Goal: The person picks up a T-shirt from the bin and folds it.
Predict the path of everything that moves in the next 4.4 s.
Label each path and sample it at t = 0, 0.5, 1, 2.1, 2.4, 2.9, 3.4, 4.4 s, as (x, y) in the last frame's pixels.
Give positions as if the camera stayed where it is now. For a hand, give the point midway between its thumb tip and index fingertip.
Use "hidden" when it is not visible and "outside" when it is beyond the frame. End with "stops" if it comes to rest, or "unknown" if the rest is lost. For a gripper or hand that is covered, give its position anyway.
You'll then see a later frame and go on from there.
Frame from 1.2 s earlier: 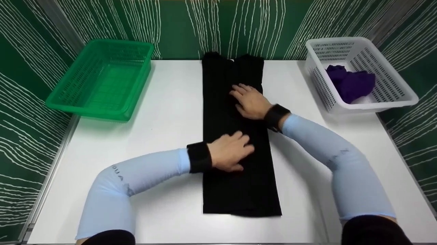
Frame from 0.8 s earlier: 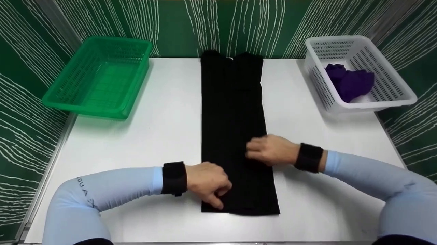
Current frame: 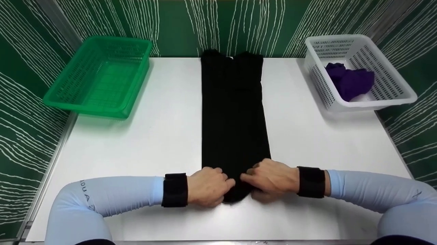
black T-shirt: (235, 128) (234, 123) (234, 111) (232, 95) (232, 95) (232, 99) (233, 99) (233, 104)
left hand: (232, 189) (232, 187) (226, 133) (240, 116) (238, 121) (223, 125) (221, 132) (218, 140)
right hand: (261, 186) (256, 182) (261, 137) (236, 113) (236, 118) (261, 122) (267, 128) (273, 143)

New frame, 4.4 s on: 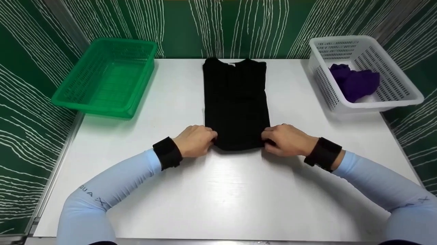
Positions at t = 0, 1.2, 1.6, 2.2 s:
black T-shirt: (236, 105) (239, 91) (237, 102) (239, 100)
left hand: (221, 140) (219, 66) unknown
right hand: (277, 144) (275, 63) (266, 79) (264, 80)

